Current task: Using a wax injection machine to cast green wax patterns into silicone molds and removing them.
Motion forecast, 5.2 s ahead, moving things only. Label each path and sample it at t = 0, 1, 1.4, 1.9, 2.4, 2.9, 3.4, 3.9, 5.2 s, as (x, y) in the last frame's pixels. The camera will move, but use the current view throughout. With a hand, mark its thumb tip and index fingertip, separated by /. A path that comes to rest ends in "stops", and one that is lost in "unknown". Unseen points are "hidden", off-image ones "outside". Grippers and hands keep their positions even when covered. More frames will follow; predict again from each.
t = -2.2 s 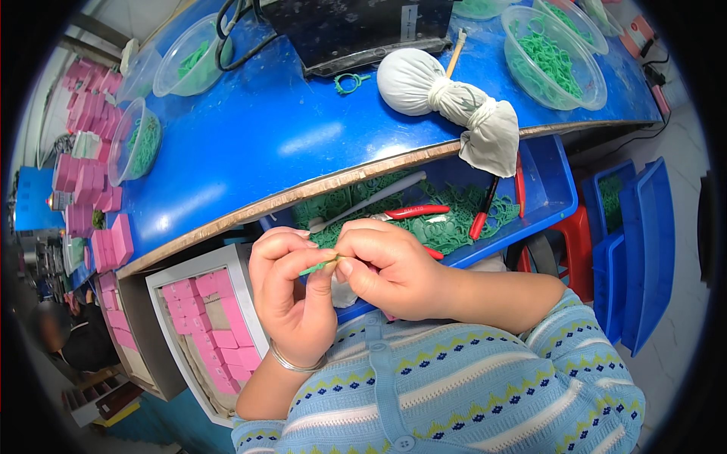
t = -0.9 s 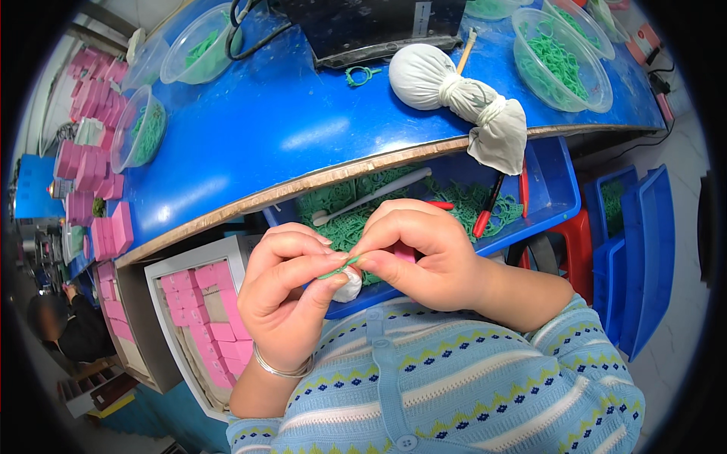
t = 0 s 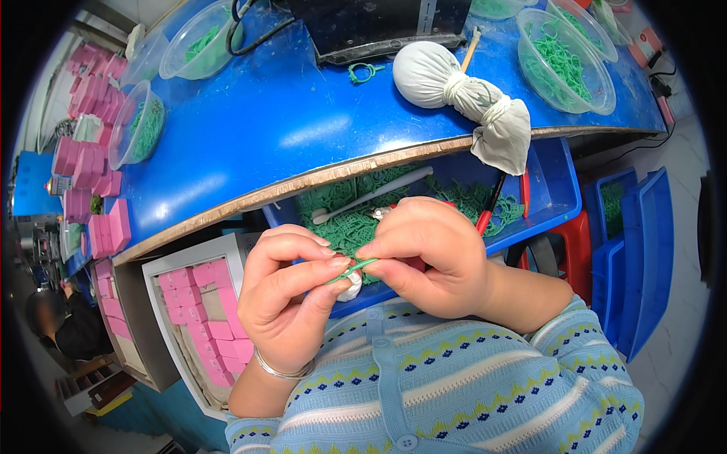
green wax ring pattern: (354, 268) (358, 274) (350, 274) (345, 277) (344, 279) (340, 282) hidden hidden hidden
pink silicone mold: hidden hidden (418, 268) (416, 272) (422, 308) (418, 314) (422, 316) (356, 257) (165, 257)
clear acrylic plate: hidden hidden hidden hidden hidden hidden outside outside (416, 120)
left hand: (352, 284)/(342, 264) (351, 285)/(344, 264) (361, 294)/(344, 263) (363, 304)/(340, 259) (366, 308)/(340, 260) (353, 290)/(341, 262) (126, 153)/(108, 137) (356, 282)/(340, 252) (253, 320)/(157, 178)
right hand: (370, 270)/(364, 251) (376, 278)/(377, 261) (378, 269)/(381, 262) (374, 271)/(381, 267) (372, 260)/(372, 266) (358, 258)/(354, 277) (380, 264)/(395, 300) (411, 189)/(385, 234) (536, 189)/(441, 143)

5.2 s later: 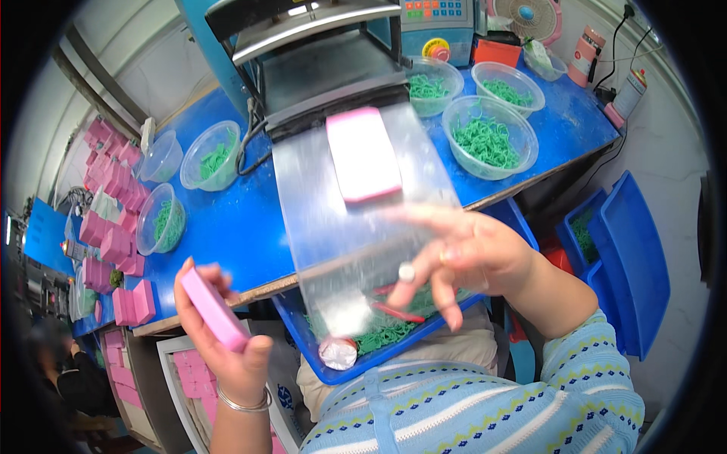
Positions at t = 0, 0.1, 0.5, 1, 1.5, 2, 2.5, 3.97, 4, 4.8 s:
pink silicone mold: (215, 308) (271, 286) (300, 300) (332, 314) (339, 234) (336, 64) hidden hidden hidden hidden
pink silicone mold: (363, 155) (358, 217) (244, 237) (245, 244) (245, 244) (280, 259) (287, 273) hidden hidden hidden
clear acrylic plate: (366, 221) (365, 263) (341, 299) (348, 305) (371, 295) (363, 119) (333, 83) hidden hidden hidden
pink silicone mold: hidden hidden hidden hidden hidden hidden hidden (206, 382) (205, 373) (327, 308)
left hand: (275, 342)/(204, 259) (338, 325)/(245, 231) (278, 253)/(232, 212) (362, 342)/(335, 319) (272, 256)/(233, 231) (294, 268)/(268, 234) (304, 295)/(267, 254) (221, 390)/(205, 380) (217, 381)/(200, 368) (334, 342)/(309, 278)
right hand: (446, 247)/(387, 232) (424, 293)/(375, 272) (400, 326)/(361, 306) (398, 347)/(376, 344) (443, 307)/(402, 313) (443, 92)/(378, 103) (407, 67)/(387, 92) (368, 212)/(359, 201) (358, 263)/(346, 230) (328, 321)/(340, 307)

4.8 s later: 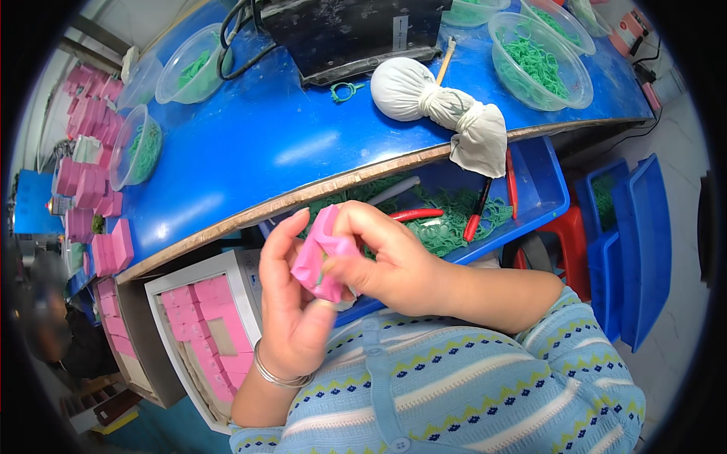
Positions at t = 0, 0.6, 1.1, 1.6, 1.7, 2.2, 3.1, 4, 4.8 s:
pink silicone mold: (323, 254) (340, 255) (329, 253) (333, 239) (334, 237) (349, 238) (377, 317) (397, 266) (340, 267)
green wax ring pattern: hidden hidden hidden (324, 248) (322, 245) (308, 288) (304, 267) hidden hidden
left hand: (331, 304)/(300, 213) (370, 277)/(328, 261) (329, 266)/(281, 206) (313, 260)/(282, 212) (313, 261)/(272, 213) (306, 279)/(288, 263) (323, 268)/(316, 263) (164, 176)/(140, 152) (337, 282)/(323, 260)
right hand: (324, 272)/(339, 250) (322, 258)/(345, 246) (342, 239)/(344, 230) (363, 203)/(354, 214) (362, 201)/(356, 210) (347, 224)/(351, 201) (337, 280)/(342, 276) (381, 199)/(369, 241) (351, 285)/(360, 257)

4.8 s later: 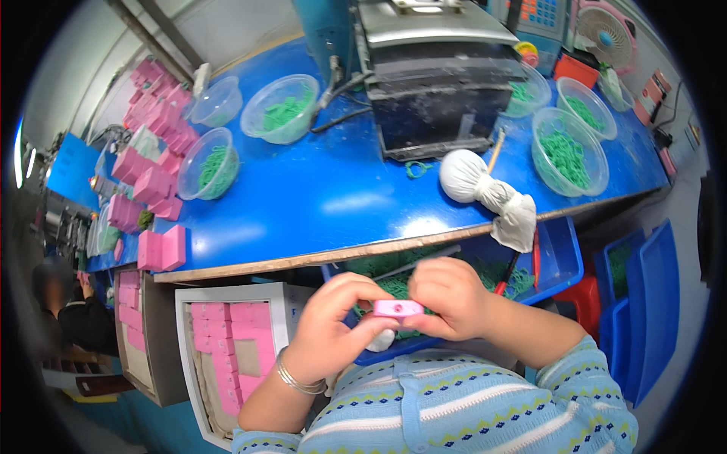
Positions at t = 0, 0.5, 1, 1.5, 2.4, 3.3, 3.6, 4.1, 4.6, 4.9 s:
pink silicone mold: hidden hidden hidden hidden hidden hidden hidden (411, 226) (320, 189) (320, 189)
clear acrylic plate: (443, 68) (443, 68) (427, 70) (407, 80) (410, 81) (414, 82) (424, 83) (428, 275) (386, 285) (393, 292)
pink silicone mold: (398, 309) (402, 287) (346, 287) (301, 193) (286, 185) (270, 186) (272, 188) (324, 227) (398, 281) (397, 292)
left hand: (392, 321)/(386, 301) (401, 306)/(390, 252) (377, 321)/(339, 249) (323, 212)/(303, 166) (269, 185)/(291, 161) (254, 193)/(268, 161) (256, 199)/(269, 166) (409, 261)/(373, 183) (409, 311)/(389, 276) (418, 323)/(399, 292)
right hand: (404, 324)/(414, 304) (428, 254)/(423, 245) (486, 51)/(448, 69) (477, 57)/(440, 78) (482, 57)/(442, 79) (489, 64)/(448, 85) (499, 78)/(455, 101) (481, 324)/(438, 282) (439, 342)/(406, 306) (438, 344)/(408, 315)

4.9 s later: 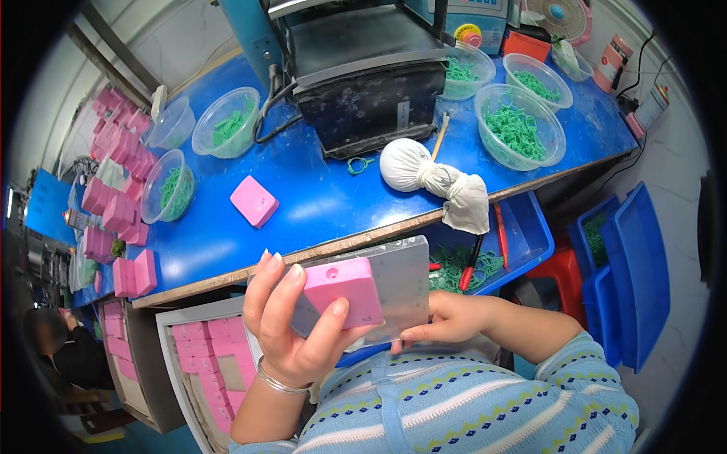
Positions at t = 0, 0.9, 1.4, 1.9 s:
pink silicone mold: (254, 201) (277, 228) (162, 339) (229, 365)
clear acrylic plate: (354, 293) (379, 64) hidden hidden
pink silicone mold: (343, 293) (358, 17) hidden hidden
left hand: (373, 321)/(339, 292) (297, 247)/(265, 232) (186, 337)/(154, 343) (231, 373)/(226, 370)
right hand: (405, 340)/(370, 314) (464, 59)/(414, 61) (470, 39)/(441, 56) (465, 45)/(436, 59)

